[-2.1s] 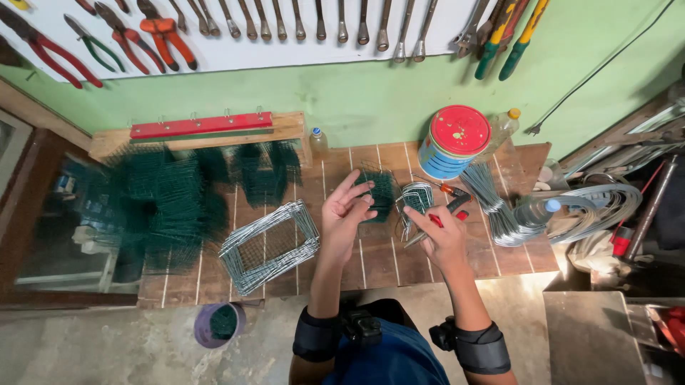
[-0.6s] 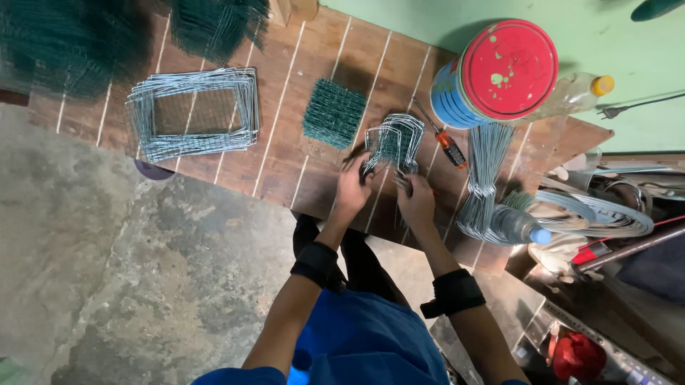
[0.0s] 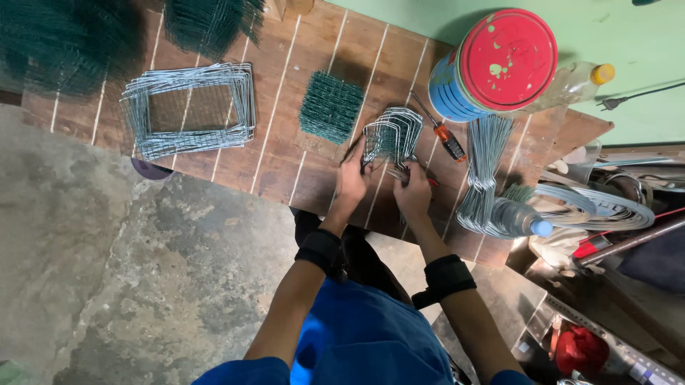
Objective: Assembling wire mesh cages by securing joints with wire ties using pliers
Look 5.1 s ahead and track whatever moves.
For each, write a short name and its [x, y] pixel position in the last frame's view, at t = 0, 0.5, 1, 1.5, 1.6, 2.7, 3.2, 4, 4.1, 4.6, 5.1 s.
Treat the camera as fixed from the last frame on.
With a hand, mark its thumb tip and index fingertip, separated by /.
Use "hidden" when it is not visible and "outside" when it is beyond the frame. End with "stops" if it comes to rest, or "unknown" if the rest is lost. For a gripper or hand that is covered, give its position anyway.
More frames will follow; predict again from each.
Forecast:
red and black long-nose pliers: [411, 176] [418, 178] [421, 176] [423, 219] [436, 228] [523, 243] [530, 261] [518, 288] [492, 266] [384, 174] [364, 151]
bent silver wire frame with long tail: hidden hidden hidden hidden hidden [495, 229] [505, 242] [472, 255] [445, 233] [222, 110] [105, 105]
left hand: [367, 165]/[363, 131] [373, 163]/[378, 128] [390, 164]/[383, 130] [408, 174]/[412, 132] [427, 177]/[440, 146] [485, 224]/[496, 220] [496, 242]/[501, 236] [465, 252]/[478, 239] [438, 227]/[451, 213] [221, 137]/[220, 111] [109, 134]/[105, 109]
right hand: [398, 174]/[407, 163] [410, 177]/[410, 165] [413, 181]/[418, 155] [410, 221]/[412, 208] [422, 229]/[422, 217] [504, 244]/[508, 231] [512, 263]/[517, 250] [489, 281]/[495, 270] [463, 264]/[465, 256] [348, 187]/[393, 132] [328, 166]/[363, 116]

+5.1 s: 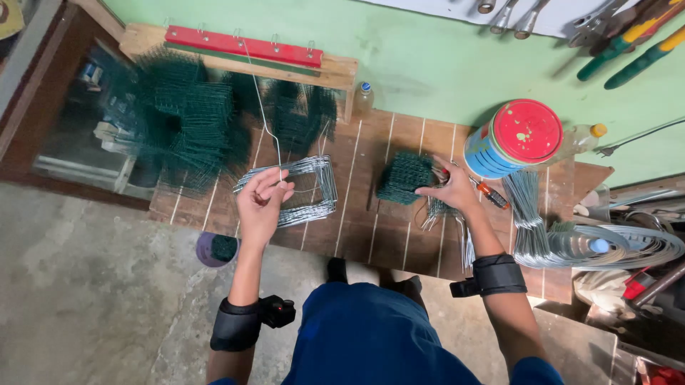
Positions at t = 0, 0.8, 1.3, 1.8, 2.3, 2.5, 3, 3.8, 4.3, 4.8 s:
red and black long-nose pliers: [441, 178] [434, 162] [442, 156] [455, 156] [473, 139] [464, 141] [450, 155] [461, 153] [446, 164] [447, 166]
bent silver wire frame with long tail: [280, 166] [294, 155] [300, 151] [317, 136] [369, 119] [379, 119] [387, 140] [394, 155] [389, 154] [383, 159]
small green wire mesh square: hidden hidden hidden [434, 154] [437, 113] [435, 99] [412, 107] [429, 121] [412, 134] [407, 140]
left hand: [282, 185]/[279, 169] [294, 180]/[293, 164] [299, 174]/[298, 159] [314, 158]/[314, 141] [362, 122]/[363, 100] [376, 119]/[380, 98] [380, 133]/[384, 108] [384, 148]/[390, 123] [375, 139]/[386, 120] [371, 138]/[381, 119]
right hand: [417, 194]/[432, 155] [414, 180]/[420, 138] [420, 174]/[431, 133] [435, 155]/[436, 147] [460, 119]/[465, 118] [449, 124]/[461, 113] [434, 141]/[437, 128] [452, 144]/[466, 143] [427, 157]/[440, 144] [426, 157]/[436, 142]

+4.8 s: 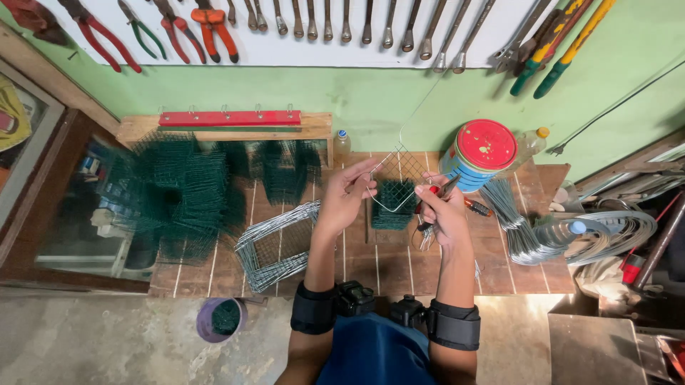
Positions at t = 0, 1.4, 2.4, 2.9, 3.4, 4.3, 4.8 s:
small green wire mesh square: [399, 176] [387, 169] [385, 167] [381, 168] [382, 168] [383, 172] [398, 161]
left hand: [366, 176]/[374, 159] [399, 195]/[391, 160] [399, 190]/[379, 151] [391, 184]/[371, 149] [393, 184]/[373, 148] [392, 192]/[373, 147] [373, 191]/[360, 151]
right hand: [418, 191]/[425, 177] [425, 182]/[419, 182] [420, 182]/[415, 182] [415, 182]/[412, 184] [415, 183]/[413, 181] [415, 182]/[412, 184] [432, 178]/[427, 183]

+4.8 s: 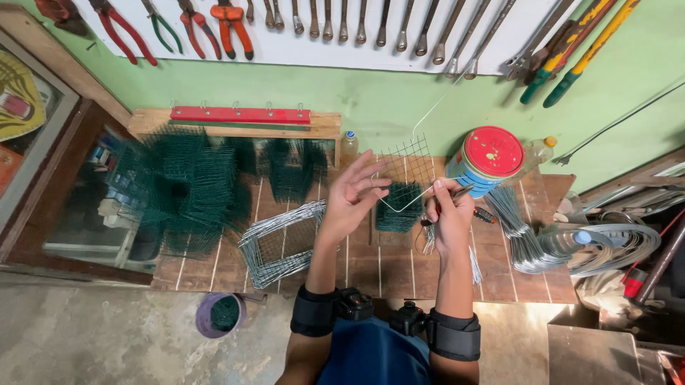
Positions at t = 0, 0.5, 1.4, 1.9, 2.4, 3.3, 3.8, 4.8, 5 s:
red and black long-nose pliers: [446, 200] [451, 199] [441, 197] [432, 185] [438, 186] [445, 186] [450, 187] [448, 192] [451, 193]
bent silver wire frame with long tail: [386, 201] [386, 199] [387, 181] [381, 182] [389, 186] [410, 195] [405, 194] [398, 194] [395, 192]
small green wire mesh square: [407, 164] [408, 165] [412, 170] [396, 171] [401, 169] [424, 166] [424, 165] [414, 158] [414, 157]
left hand: [381, 192]/[369, 152] [381, 194]/[379, 164] [379, 180]/[372, 156] [390, 188]/[373, 160] [390, 186]/[380, 163] [392, 177]/[407, 181] [387, 178]/[403, 172] [398, 187]/[393, 159] [389, 187]/[385, 157]
right hand: [439, 182]/[434, 187] [446, 181]/[442, 177] [439, 176]/[439, 179] [428, 171]/[427, 173] [431, 172]/[432, 173] [454, 171]/[453, 176] [450, 171]/[448, 173] stops

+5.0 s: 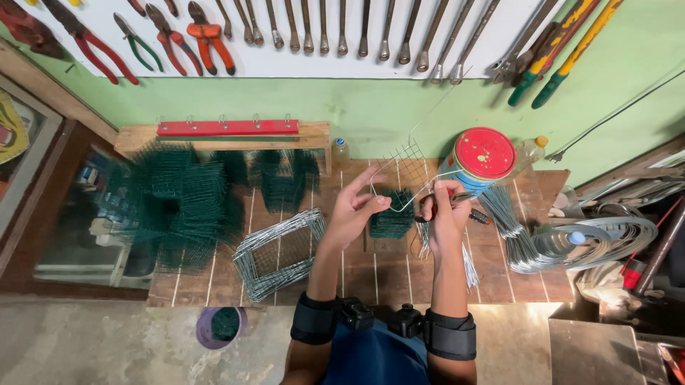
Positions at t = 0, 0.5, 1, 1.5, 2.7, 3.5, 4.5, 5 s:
red and black long-nose pliers: [443, 202] [435, 208] [427, 207] [427, 205] [414, 207] [423, 211] [441, 217] [448, 210]
bent silver wire frame with long tail: [386, 203] [375, 202] [366, 203] [373, 206] [361, 209] [364, 212] [374, 218] [384, 217]
small green wire mesh square: [404, 167] [412, 173] [414, 185] [384, 181] [369, 177] [370, 181] [378, 191] [391, 189]
left hand: [380, 199]/[375, 167] [362, 192]/[357, 166] [355, 191]/[352, 165] [361, 194]/[358, 163] [373, 203]/[367, 173] [380, 209]/[369, 171] [377, 222]/[374, 179] [384, 221]/[385, 179]
right hand: [441, 183]/[439, 187] [435, 189]/[434, 192] [435, 191]/[435, 193] [422, 185]/[422, 189] [406, 194]/[406, 195] [410, 196]/[419, 194] [420, 213]/[409, 206] [420, 218]/[419, 206]

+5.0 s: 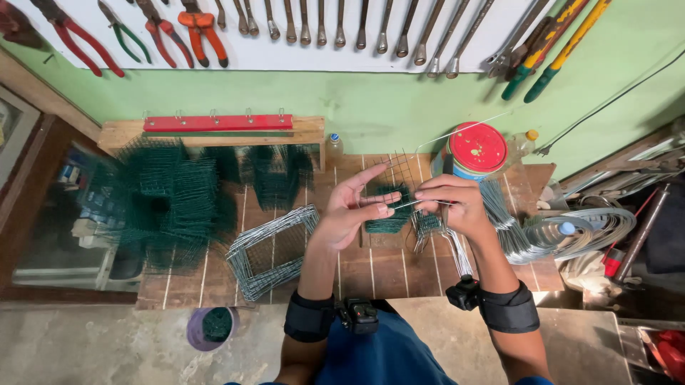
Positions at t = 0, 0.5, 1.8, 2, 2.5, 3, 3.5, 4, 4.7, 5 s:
red and black long-nose pliers: [446, 198] [450, 185] [429, 201] [413, 213] [406, 203] [403, 204] [404, 204] [425, 193] [412, 211] [411, 215]
bent silver wire frame with long tail: [383, 206] [385, 203] [374, 201] [369, 198] [363, 197] [360, 202] [362, 205] [373, 205] [378, 196] [383, 191]
small green wire mesh square: [390, 178] [389, 177] [377, 172] [368, 167] [366, 167] [367, 172] [368, 174] [377, 179] [378, 178] [385, 181]
left hand: [383, 210]/[383, 168] [386, 208]/[385, 166] [386, 204]/[377, 163] [382, 197]/[370, 156] [376, 196]/[363, 157] [373, 201]/[361, 162] [374, 203]/[361, 162] [376, 210]/[372, 172] [386, 197]/[383, 172] [388, 196]/[394, 179]
right hand: [418, 206]/[418, 194] [437, 197]/[420, 193] [416, 192]/[415, 187] [429, 197]/[412, 190] [408, 191]/[404, 206] [402, 191]/[401, 204] [404, 194]/[407, 204] [405, 202]/[422, 192] [416, 197]/[407, 213] [419, 189]/[407, 211]

